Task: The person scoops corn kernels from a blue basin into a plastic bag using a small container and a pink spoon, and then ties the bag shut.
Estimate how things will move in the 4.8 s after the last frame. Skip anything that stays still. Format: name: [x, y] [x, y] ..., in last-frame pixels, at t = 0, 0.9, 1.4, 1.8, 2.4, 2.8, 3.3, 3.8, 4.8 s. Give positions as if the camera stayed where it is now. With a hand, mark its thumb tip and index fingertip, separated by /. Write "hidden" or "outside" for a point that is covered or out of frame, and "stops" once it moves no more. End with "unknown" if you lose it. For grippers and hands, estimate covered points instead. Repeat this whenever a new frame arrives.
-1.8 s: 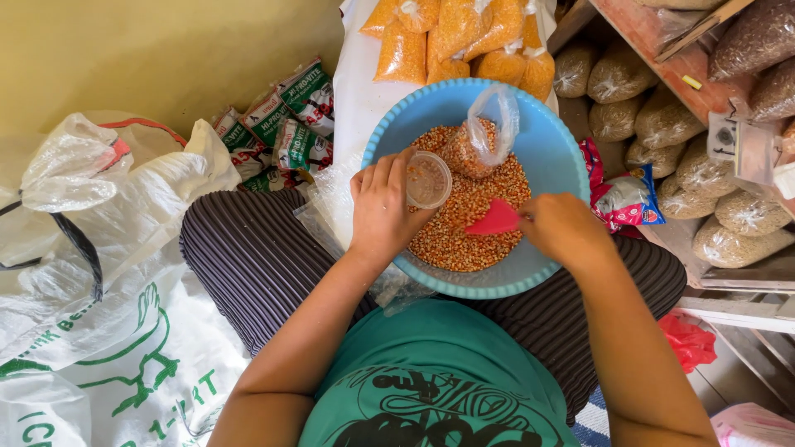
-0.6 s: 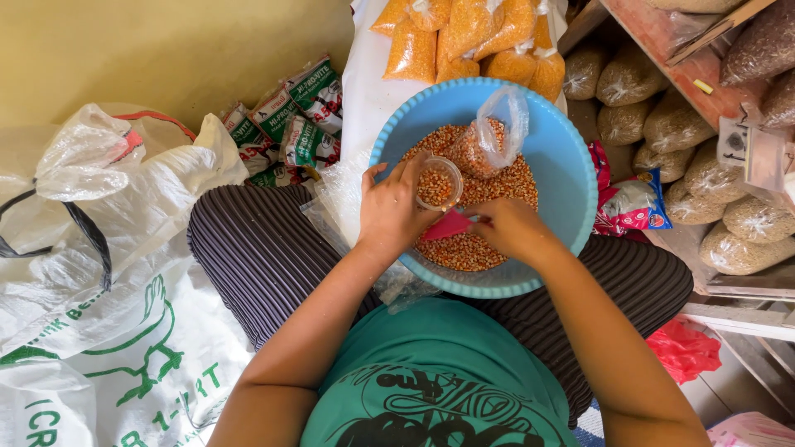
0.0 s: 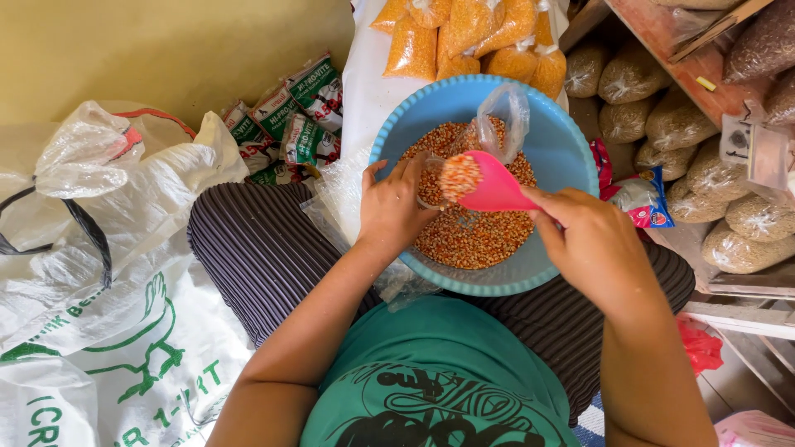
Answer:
pink plastic spoon: [492, 185] [513, 212] [498, 219] [471, 212] [505, 189] [450, 222] [486, 178] [445, 225] [454, 184]
left hand: [441, 205]/[421, 154] [429, 209]/[418, 150] [428, 208]/[417, 152] [430, 211]/[417, 154] [433, 206]/[419, 153] [431, 210]/[418, 154] [434, 209]/[418, 155] [435, 210]/[420, 157] [428, 219]/[415, 136]
right hand: [540, 214]/[526, 195] [556, 230]/[538, 209] [534, 228]/[536, 234] [503, 222]/[498, 217] [545, 218]/[541, 211] [475, 230]/[468, 223] [537, 214]/[527, 187] [475, 230]/[468, 225] [485, 234]/[486, 198]

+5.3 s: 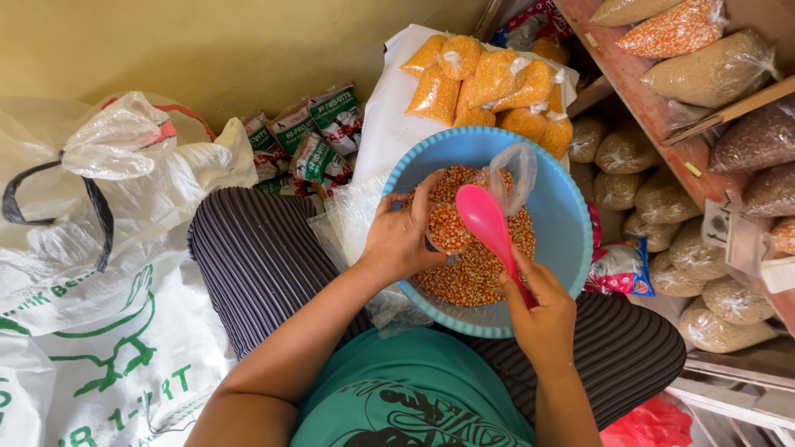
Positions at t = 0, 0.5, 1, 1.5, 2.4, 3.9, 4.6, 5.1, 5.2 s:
pink plastic spoon: [486, 220] [486, 234] [484, 223] [507, 279] [471, 251] stops
small clear plastic cup: [448, 227] [444, 223] [447, 227] [507, 238] [539, 188] [455, 217] stops
clear plastic bag of corn kernels: [507, 180] [507, 180] [507, 180] [507, 180] [515, 193] [517, 185] [524, 190] [571, 189] [560, 201]
left hand: [444, 252]/[438, 171] [433, 248]/[437, 168] [436, 250]/[440, 172] [503, 271]/[499, 170] [512, 181]/[528, 156] [516, 157]/[540, 147] [535, 146]/[550, 138] [549, 219]/[564, 146] [555, 232]/[568, 175]
right hand: [502, 278]/[512, 245] [517, 287]/[520, 254] [509, 273]/[514, 242] [489, 274]/[530, 216] [538, 211]/[547, 155] [551, 176]/[565, 168] [527, 164]/[556, 145] [590, 131]/[592, 148] [579, 136]/[572, 132]

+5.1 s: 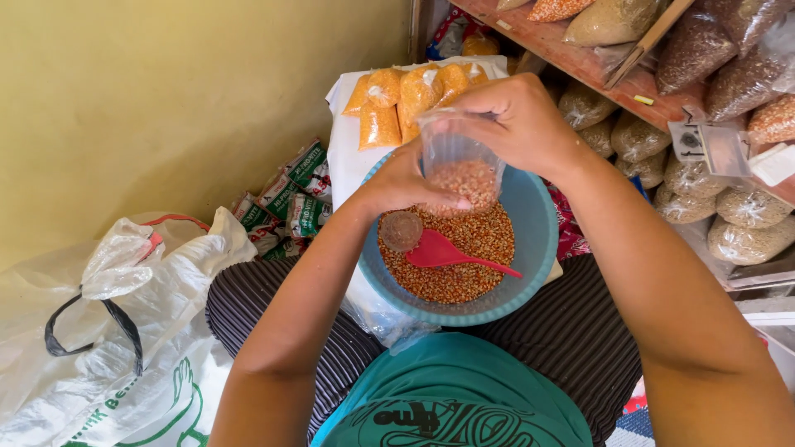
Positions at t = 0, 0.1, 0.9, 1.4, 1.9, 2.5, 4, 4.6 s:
clear plastic bag of corn kernels: [461, 174] [452, 188] [426, 238] [403, 286] [413, 218] [439, 235] [412, 268] [410, 293]
left hand: [459, 205]/[456, 137] [468, 214]/[470, 159] [448, 195]/[448, 224] [450, 269]/[444, 282] [404, 216]/[441, 233] [430, 284]/[433, 308] [403, 297]/[420, 301] [406, 327]/[418, 331]
right hand: [439, 125]/[452, 136] [424, 135]/[418, 133] [503, 116]/[490, 99] [467, 255]/[457, 270] [441, 248]/[437, 243] [450, 283]/[438, 281] [429, 307]/[418, 293] [434, 342]/[417, 351]

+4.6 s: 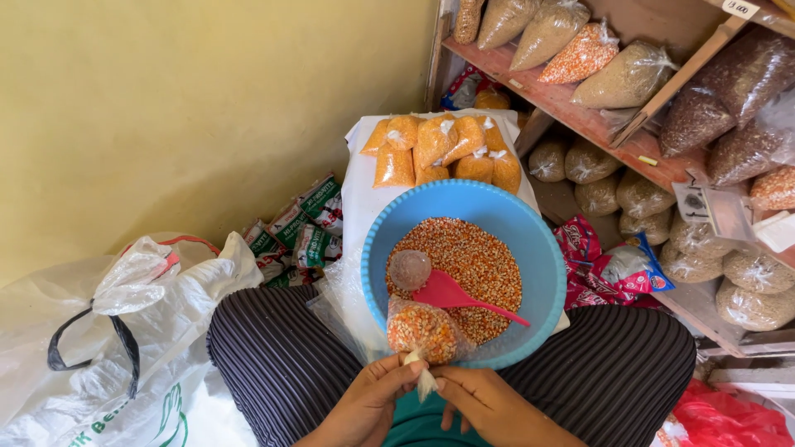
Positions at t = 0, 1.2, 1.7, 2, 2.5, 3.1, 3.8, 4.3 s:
clear plastic bag of corn kernels: [422, 332] [418, 344] [421, 341] [422, 336] [420, 337] [411, 328] [413, 328] [594, 328]
left hand: [417, 366]/[428, 371] [427, 400]/[434, 398] [418, 390]/[418, 387] [419, 384]/[411, 386] [412, 394]/[414, 389] [378, 387]/[378, 362] [382, 369]/[388, 363] [451, 353]/[446, 277]
right hand: [443, 384]/[425, 392] [440, 387]/[423, 390] [419, 394]/[412, 388] [419, 415]/[422, 397] [434, 401]/[433, 394] [444, 395]/[451, 388] [437, 387]/[443, 317] [590, 350]/[616, 310]

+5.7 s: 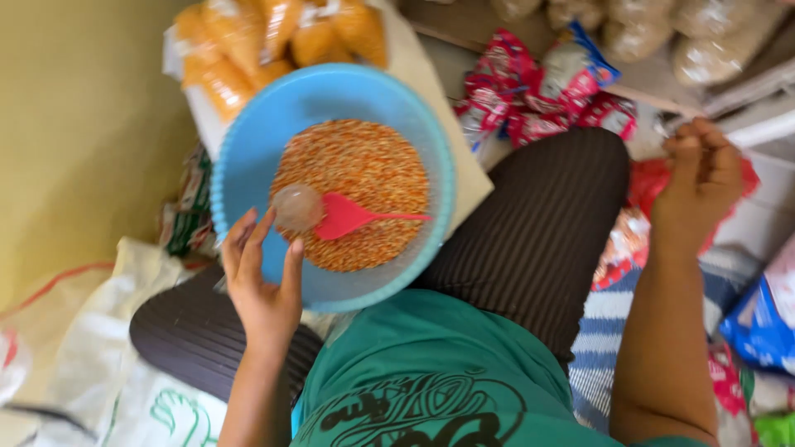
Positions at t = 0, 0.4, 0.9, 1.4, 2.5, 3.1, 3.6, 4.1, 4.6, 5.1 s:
pink plastic spoon: [345, 216] [362, 217] [375, 156] [332, 143] [320, 139] [342, 191] [311, 140] [342, 164] [349, 129] [309, 137]
small clear plastic cup: [297, 209] [325, 202] [313, 185] [306, 196] [310, 185] stops
left hand: [302, 243]/[275, 216] [322, 227]/[308, 191] [295, 206]/[262, 192] [291, 226]/[261, 193] [307, 219]/[259, 178] [310, 212]/[259, 171] [307, 214]/[255, 173] [306, 221]/[253, 179] stops
right hand: [678, 150]/[681, 137] [399, 222]/[405, 215] [399, 164]/[406, 167] [367, 155]/[351, 143] [352, 151]/[336, 137] [363, 187]/[362, 180] [355, 164]/[342, 145] [367, 170]/[360, 165] [368, 132]/[358, 123] [343, 147]/[318, 129]

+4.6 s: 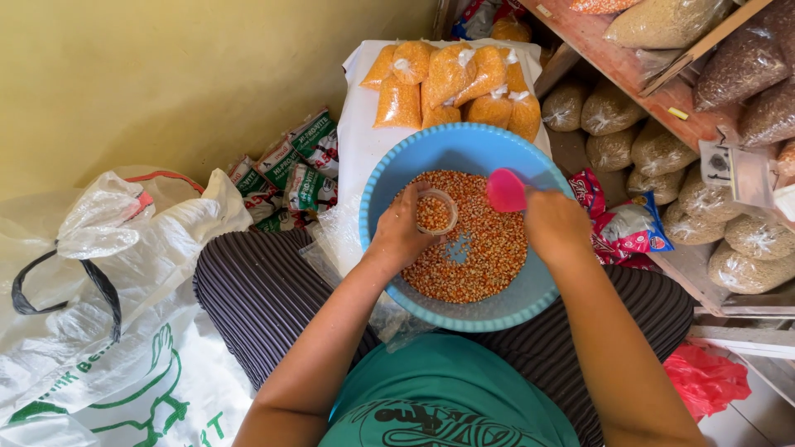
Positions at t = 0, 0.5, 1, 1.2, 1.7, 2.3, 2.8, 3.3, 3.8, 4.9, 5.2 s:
pink plastic spoon: [508, 191] [494, 181] [485, 216] [457, 248] [492, 185] [491, 216] [512, 240] [495, 213] [495, 209] [466, 181] [461, 183]
left hand: [441, 239]/[426, 184] [442, 239]/[426, 184] [443, 237]/[427, 184] [442, 237]/[426, 183] [442, 234]/[426, 182] [443, 236]/[426, 182] [445, 236]/[426, 183] [441, 236]/[425, 182] [443, 236]/[425, 181] [451, 232]/[406, 159] [448, 233]/[409, 160]
right hand: [533, 204]/[523, 192] [532, 204]/[516, 180] [515, 226]/[506, 226] [485, 245]/[474, 241] [540, 211]/[519, 191] [527, 230]/[512, 223] [542, 239]/[537, 231] [527, 230]/[514, 215] [525, 220]/[513, 207] [491, 224]/[492, 190] [488, 221]/[486, 188]

